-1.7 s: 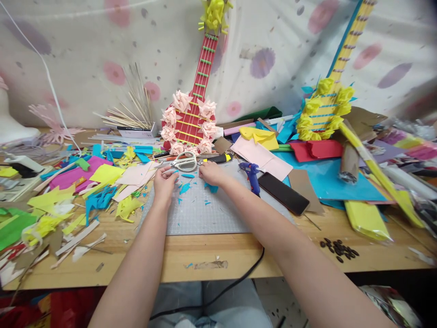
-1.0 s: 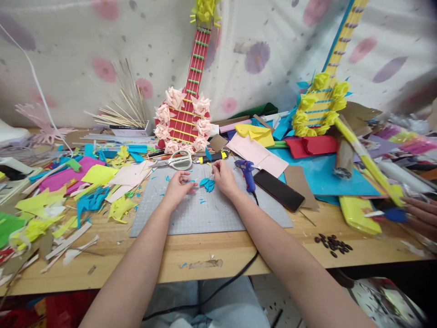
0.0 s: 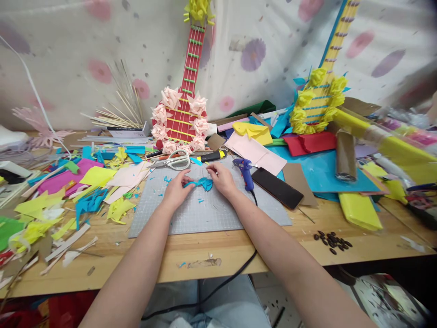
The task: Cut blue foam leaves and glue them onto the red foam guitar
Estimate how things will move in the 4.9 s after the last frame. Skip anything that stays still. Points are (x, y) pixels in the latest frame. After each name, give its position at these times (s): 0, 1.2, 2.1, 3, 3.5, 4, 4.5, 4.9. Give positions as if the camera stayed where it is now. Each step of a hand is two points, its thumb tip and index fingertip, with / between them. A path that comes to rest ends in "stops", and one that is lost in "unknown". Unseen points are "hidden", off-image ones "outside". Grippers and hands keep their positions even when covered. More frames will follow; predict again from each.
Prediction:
blue foam leaf: hidden (179, 176) (174, 175) (165, 172) (180, 178) stops
left hand: (194, 185)/(192, 171) (189, 174)/(178, 169) (182, 174)/(173, 167) (172, 171)/(166, 168) (186, 176)/(181, 171) (191, 177)/(184, 172) (189, 175)/(182, 172) (195, 178)/(186, 173)
right hand: (210, 171)/(206, 170) (201, 176)/(199, 177) (202, 180)/(201, 177) (201, 179)/(201, 180) (204, 169)/(208, 164) (202, 172)/(205, 165) (200, 171)/(202, 167) (198, 174)/(201, 174)

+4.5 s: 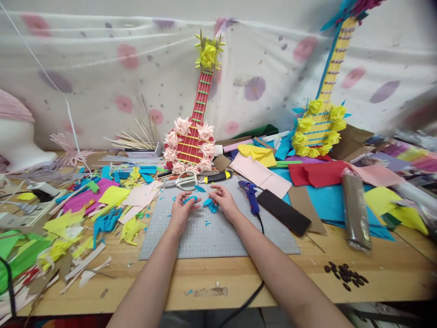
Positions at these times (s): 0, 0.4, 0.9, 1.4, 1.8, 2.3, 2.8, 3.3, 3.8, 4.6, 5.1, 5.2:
blue hot glue gun: (251, 194) (251, 194) (251, 194) (251, 194) (251, 194) (251, 194) (251, 194) (251, 194) (251, 194) (219, 197) stops
blue foam leaf: (191, 200) (191, 199) (195, 196) (195, 198) (194, 199) (195, 197) (194, 198) (185, 193) stops
left hand: (197, 197)/(191, 194) (203, 201)/(195, 195) (205, 200)/(200, 198) (204, 200)/(201, 196) (204, 202)/(198, 195) (205, 202)/(200, 196) (205, 200)/(201, 200) (195, 193)/(192, 194) stops
right hand: (208, 193)/(210, 188) (206, 196)/(208, 196) (204, 199)/(207, 197) (204, 200)/(206, 196) (204, 200)/(207, 195) (204, 201)/(207, 198) (204, 203)/(207, 200) (247, 199)/(245, 197) (249, 198)/(260, 199) (215, 205)/(215, 203) stops

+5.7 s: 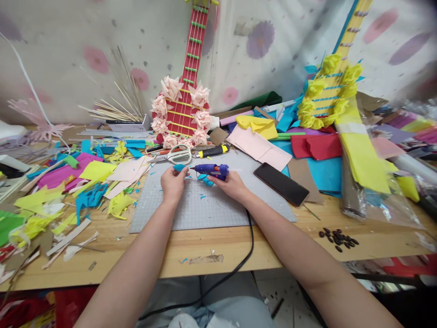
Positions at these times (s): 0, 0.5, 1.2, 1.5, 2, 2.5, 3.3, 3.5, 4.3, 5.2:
blue hot glue gun: (212, 170) (212, 170) (214, 169) (213, 170) (215, 169) (242, 157) (237, 161) stops
blue foam leaf: (179, 168) (179, 167) (179, 167) (179, 167) (179, 166) (171, 166) stops
left hand: (189, 167)/(187, 169) (189, 167)/(186, 168) (189, 167)/(186, 168) (189, 167)/(186, 168) (188, 166)/(186, 167) (182, 164)/(179, 165) (179, 162)/(176, 163) (177, 162)/(175, 163) (178, 163)/(176, 163) (181, 165)/(178, 166)
right hand: (207, 178)/(209, 178) (208, 177)/(208, 176) (209, 176)/(209, 174) (208, 177)/(208, 174) (210, 176)/(211, 172) (236, 161)/(241, 164) (242, 153)/(245, 144) (221, 170)/(217, 171) (212, 165)/(210, 166) (220, 173)/(216, 173)

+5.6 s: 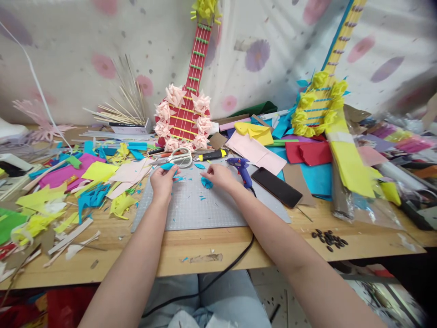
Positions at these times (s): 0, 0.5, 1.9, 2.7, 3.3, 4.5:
white-handled scissors: (176, 159) (176, 159) (176, 159) (190, 152) (211, 168) hidden
blue foam leaf: (167, 166) (167, 166) (169, 164) (156, 163) (173, 170) (174, 168)
left hand: (177, 165)/(175, 166) (178, 165)/(175, 166) (180, 164)/(176, 163) (167, 161)/(162, 162) (184, 171)/(180, 171) (186, 170)/(182, 170)
right hand: (205, 174)/(208, 176) (203, 179)/(210, 178) (195, 156)/(194, 154) (196, 160)/(195, 158) (203, 167)/(206, 179) unknown

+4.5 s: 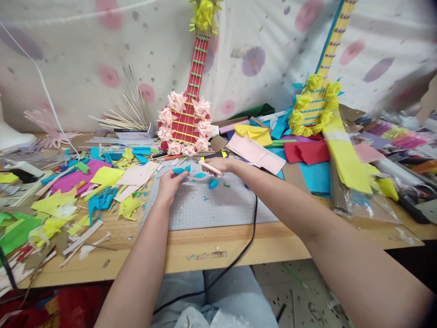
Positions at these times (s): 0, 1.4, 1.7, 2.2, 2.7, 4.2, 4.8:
blue foam leaf: (178, 170) (151, 167) (166, 167) (184, 170) (178, 171) (185, 173) (186, 173)
blue foam leaf: (200, 175) (200, 175) (200, 175) (200, 175) (202, 178) (194, 184) (195, 184)
left hand: (190, 171)/(186, 171) (159, 162)/(156, 163) (176, 165)/(173, 166) (194, 172)/(191, 170) (189, 169)/(185, 170) (195, 172)/(192, 172) (196, 172)/(193, 172)

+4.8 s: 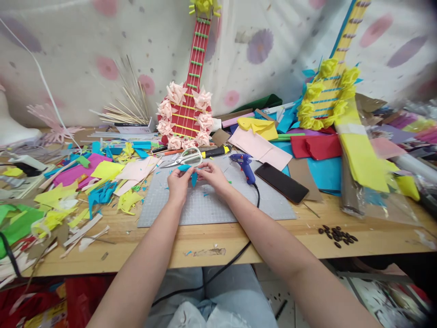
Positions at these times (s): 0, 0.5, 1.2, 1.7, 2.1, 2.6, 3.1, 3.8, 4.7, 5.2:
blue foam leaf: (184, 168) (188, 169) (188, 169) (188, 168) (189, 168) (189, 168) (187, 167) (187, 166) (193, 163) (193, 164)
left hand: (195, 167)/(192, 167) (199, 169)/(195, 169) (199, 168)/(196, 169) (199, 169)/(195, 168) (202, 172)/(196, 168) (201, 172)/(195, 167) (200, 171)/(194, 167) (199, 169)/(193, 166) (168, 163)/(168, 162) (196, 169)/(189, 166)
right hand: (194, 170)/(199, 168) (197, 166)/(206, 159) (198, 163)/(209, 159) (198, 164)/(210, 158) (198, 164)/(210, 158) (198, 164)/(209, 158) (198, 164)/(206, 159) (198, 165)/(210, 158) (203, 162)/(216, 159) (202, 163)/(215, 159)

